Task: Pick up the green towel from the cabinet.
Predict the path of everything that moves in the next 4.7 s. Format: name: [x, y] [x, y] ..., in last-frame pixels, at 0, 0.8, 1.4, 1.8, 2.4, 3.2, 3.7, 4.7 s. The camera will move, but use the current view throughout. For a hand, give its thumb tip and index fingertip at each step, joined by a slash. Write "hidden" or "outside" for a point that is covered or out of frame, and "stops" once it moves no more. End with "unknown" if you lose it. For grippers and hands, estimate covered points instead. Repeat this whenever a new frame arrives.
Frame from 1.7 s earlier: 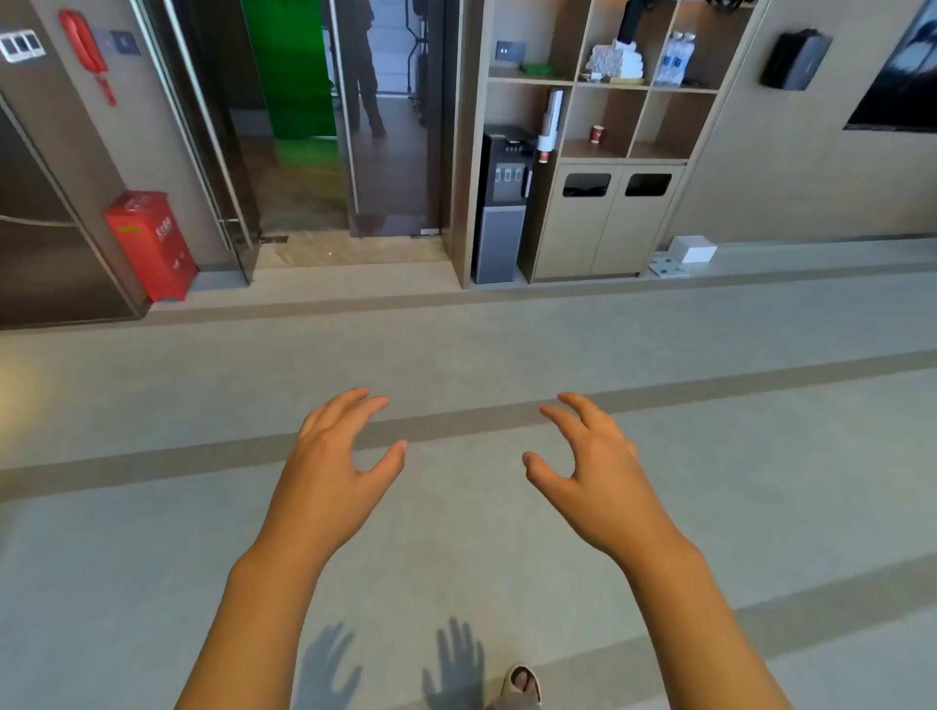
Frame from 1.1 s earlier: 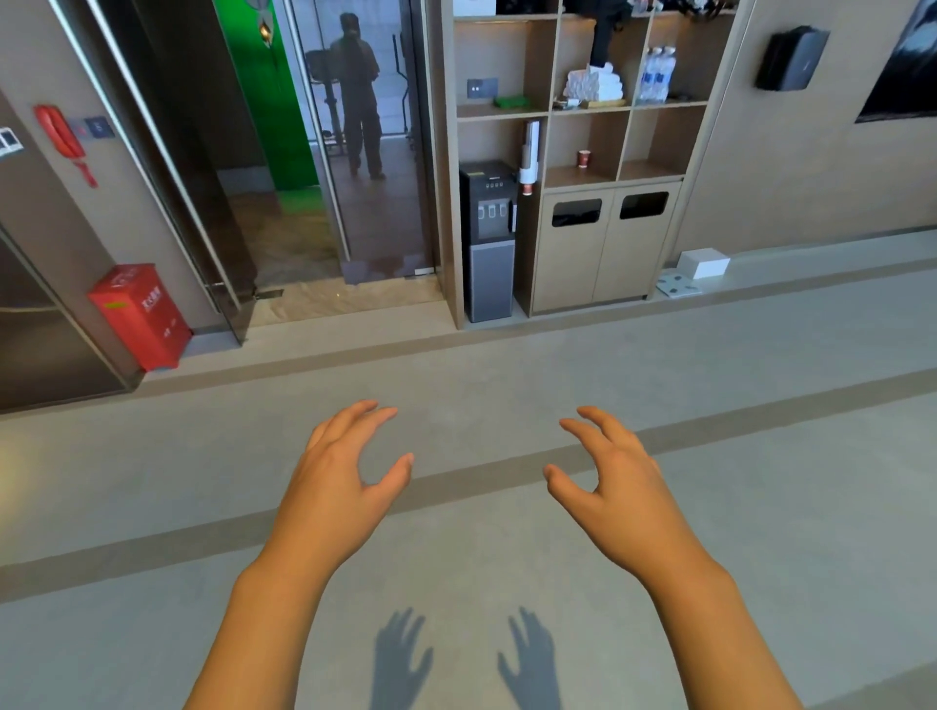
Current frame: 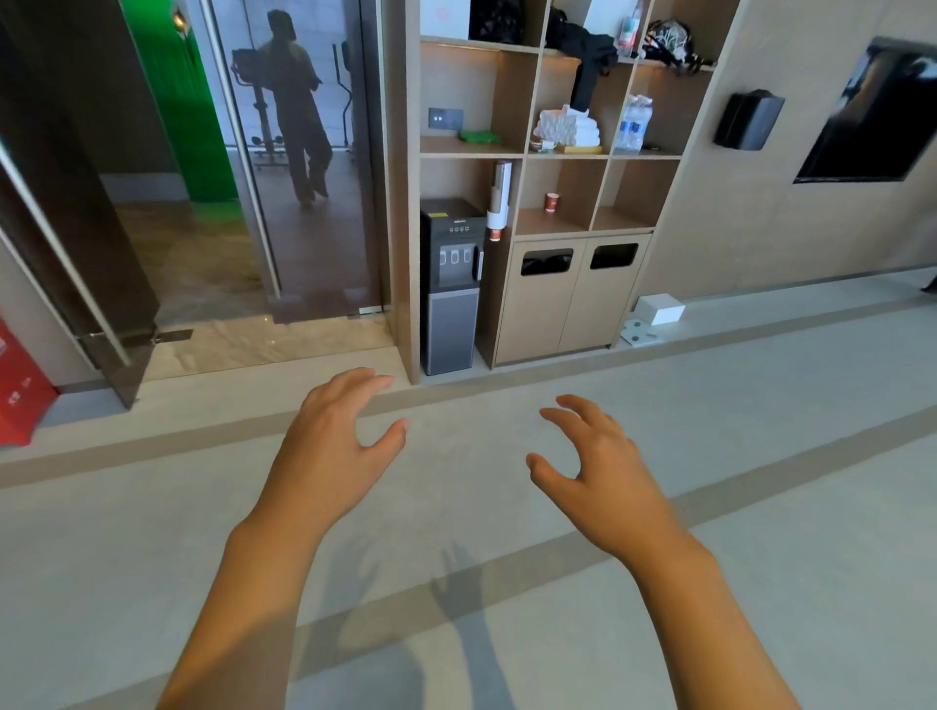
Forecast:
left hand: [401, 422]/[393, 376] [538, 316]/[526, 293] [575, 284]/[569, 267] [543, 250]/[537, 236] [495, 214]/[489, 205] [518, 181]/[512, 173] [517, 175]/[512, 167] [475, 144]/[476, 138]
right hand: [529, 452]/[541, 404] [608, 329]/[608, 307] [634, 301]/[634, 287] [594, 264]/[597, 251] [536, 222]/[540, 210] [551, 189]/[550, 180] [545, 183]/[544, 175] [496, 144]/[494, 140]

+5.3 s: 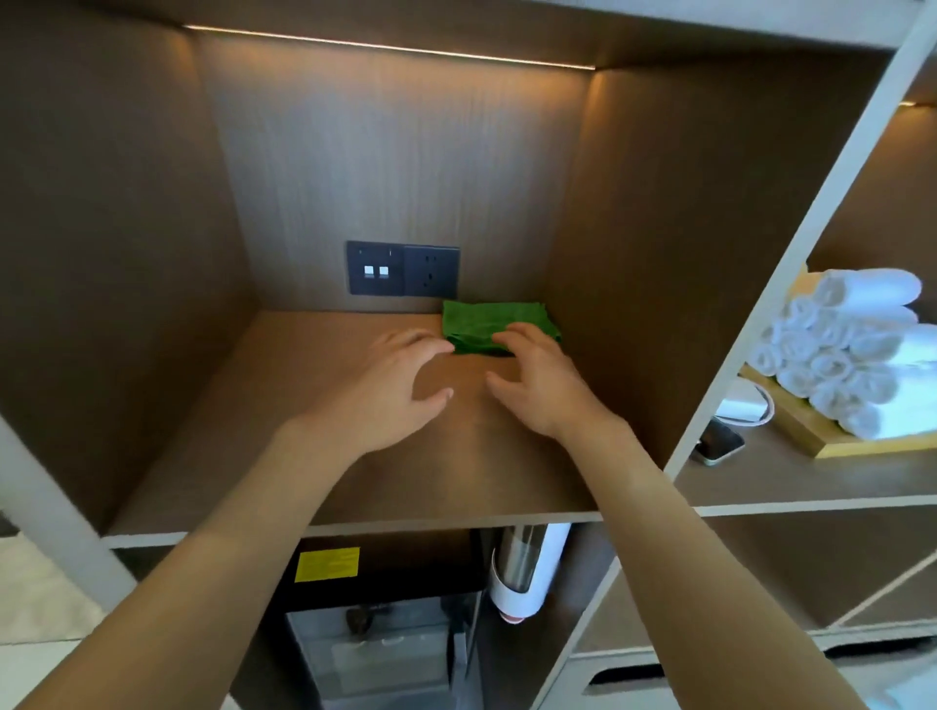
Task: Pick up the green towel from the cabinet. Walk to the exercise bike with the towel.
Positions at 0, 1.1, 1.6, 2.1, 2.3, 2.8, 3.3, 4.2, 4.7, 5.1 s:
green towel: [495, 324] [483, 344] [467, 391] [461, 453] [460, 458] [465, 462] [443, 491] hidden hidden hidden
left hand: [453, 388]/[455, 338] [459, 388]/[460, 356] [442, 455]/[444, 405] [418, 527]/[430, 483] [417, 500]/[431, 457] [453, 515]/[440, 481] [409, 564]/[411, 543] unknown
right hand: [486, 374]/[496, 333] [482, 383]/[496, 349] [479, 449]/[484, 408] [495, 524]/[487, 488] [506, 505]/[496, 466] [498, 498]/[487, 457] [495, 520]/[476, 497] unknown

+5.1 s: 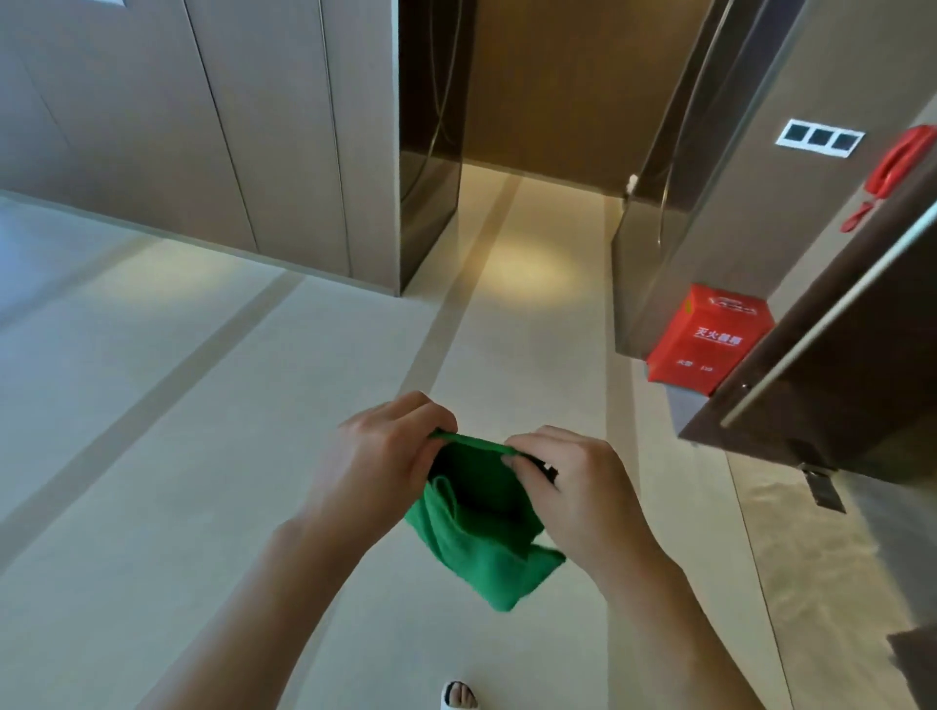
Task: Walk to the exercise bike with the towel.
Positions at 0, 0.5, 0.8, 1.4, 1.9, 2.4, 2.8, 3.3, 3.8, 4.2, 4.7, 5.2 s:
green towel: [485, 518] [405, 377] [321, 379] [54, 327] outside outside outside outside outside outside outside outside
left hand: [437, 434]/[449, 434] [350, 367]/[359, 353] [256, 388]/[258, 381] outside outside outside outside outside outside outside outside outside
right hand: [516, 455]/[503, 454] [410, 315]/[396, 315] [330, 281]/[310, 280] [103, 296]/[93, 292] outside outside outside outside outside outside outside outside

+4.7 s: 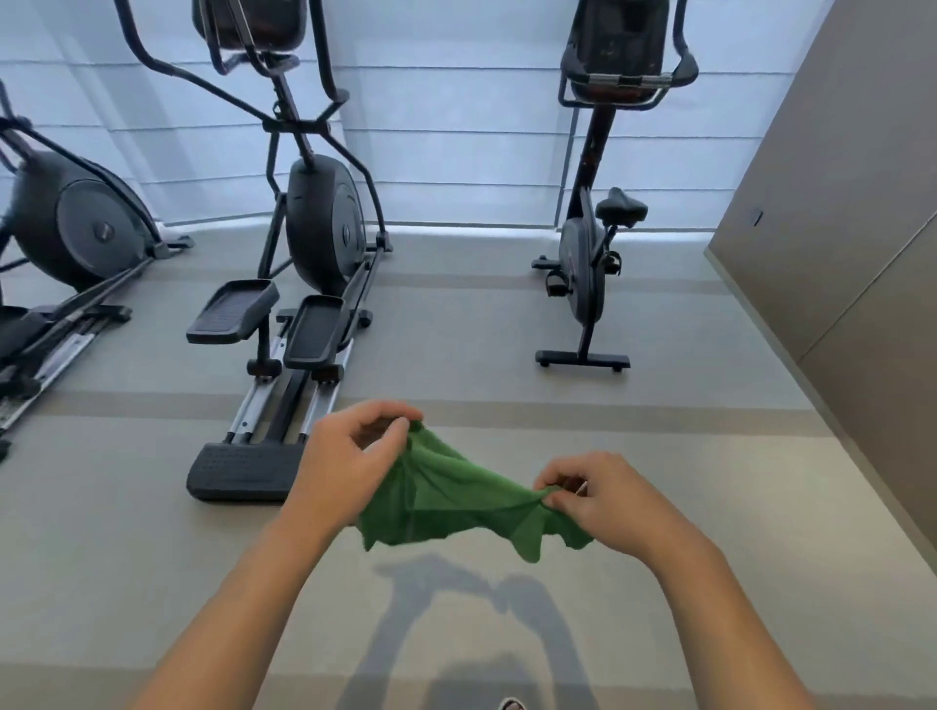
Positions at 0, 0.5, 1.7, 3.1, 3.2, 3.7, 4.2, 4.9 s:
green towel: [454, 495] [469, 382] [453, 236] [596, 162] [597, 153] [590, 136] [611, 127] [634, 123]
left hand: [398, 427]/[420, 416] [454, 322]/[484, 305] [420, 209]/[426, 195] [570, 137]/[572, 133] [575, 134]/[575, 133] [598, 120]/[600, 117] [605, 116]/[609, 111] [625, 104]/[628, 102]
right hand: [551, 493]/[536, 500] [511, 407]/[505, 387] [516, 214]/[510, 216] [643, 145]/[639, 144] [641, 139]/[637, 137] [603, 130]/[598, 122] [629, 118]/[623, 112] [659, 111]/[656, 106]

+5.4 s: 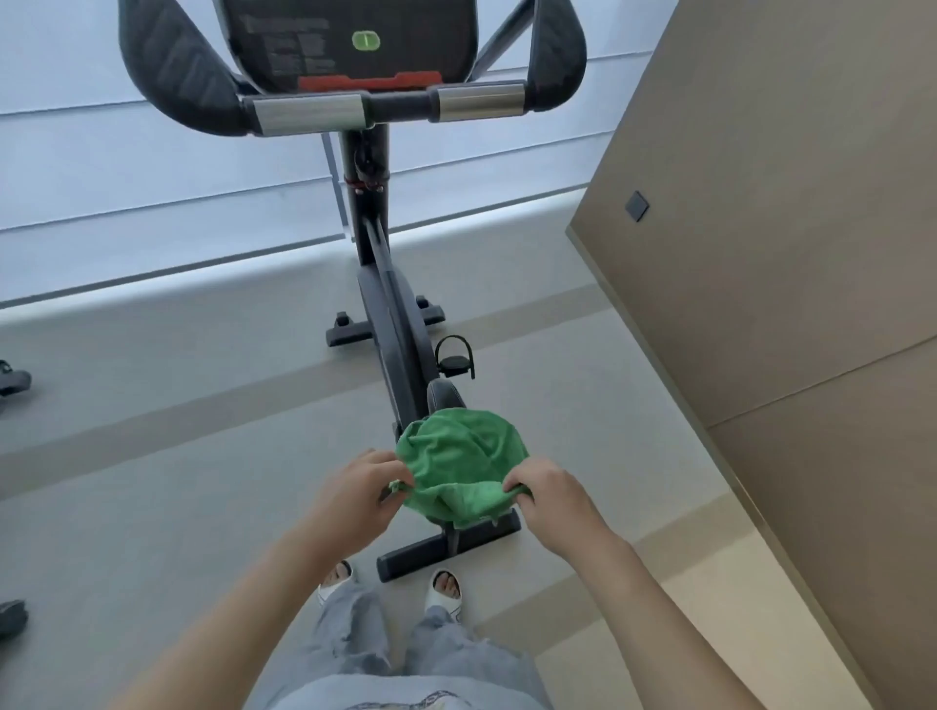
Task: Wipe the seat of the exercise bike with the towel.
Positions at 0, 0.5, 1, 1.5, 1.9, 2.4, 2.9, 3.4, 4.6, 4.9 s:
green towel: [461, 464] [451, 465] [458, 468] [456, 469] [464, 483] [453, 415] [479, 458] [480, 421] [442, 402] [481, 453]
left hand: [404, 492]/[410, 488] [399, 509]/[400, 503] [385, 505]/[387, 505] [369, 513]/[372, 516] [377, 501]/[382, 506] [366, 498]/[374, 503] [398, 488]/[416, 474] [403, 509]/[433, 472] [389, 526]/[432, 474] [393, 530]/[430, 475]
right hand: [526, 495]/[506, 492] [449, 488]/[458, 442] [414, 475]/[447, 430] [428, 446]/[455, 404] [474, 477]/[470, 458] [443, 403]/[448, 376] [493, 468]/[477, 440] [512, 428]/[492, 399] [451, 409]/[434, 386] [486, 476]/[473, 443]

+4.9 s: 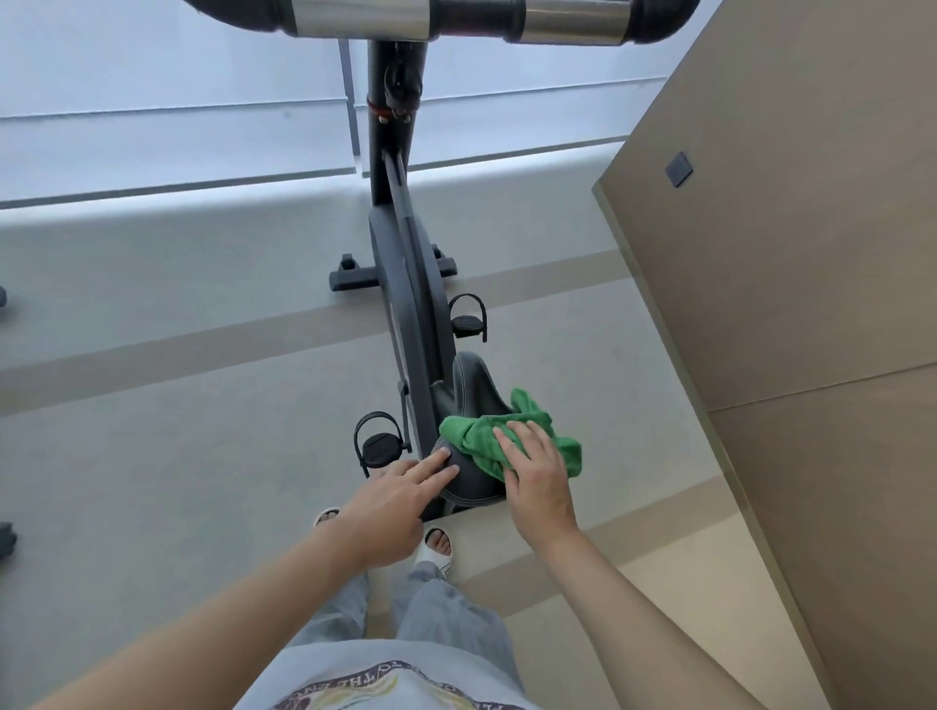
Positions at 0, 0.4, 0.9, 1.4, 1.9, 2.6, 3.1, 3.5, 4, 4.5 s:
green towel: [509, 441] [477, 384] [561, 485] [508, 410] [516, 410] [502, 406] [502, 412] [506, 425] [461, 381] [500, 436]
right hand: [514, 466]/[502, 430] [475, 376]/[463, 352] [594, 495]/[575, 466] [501, 419]/[510, 386] [513, 414]/[515, 383] [496, 398]/[495, 357] [481, 411]/[459, 370] [483, 433]/[458, 397] [467, 371]/[442, 348] [487, 448]/[465, 407]

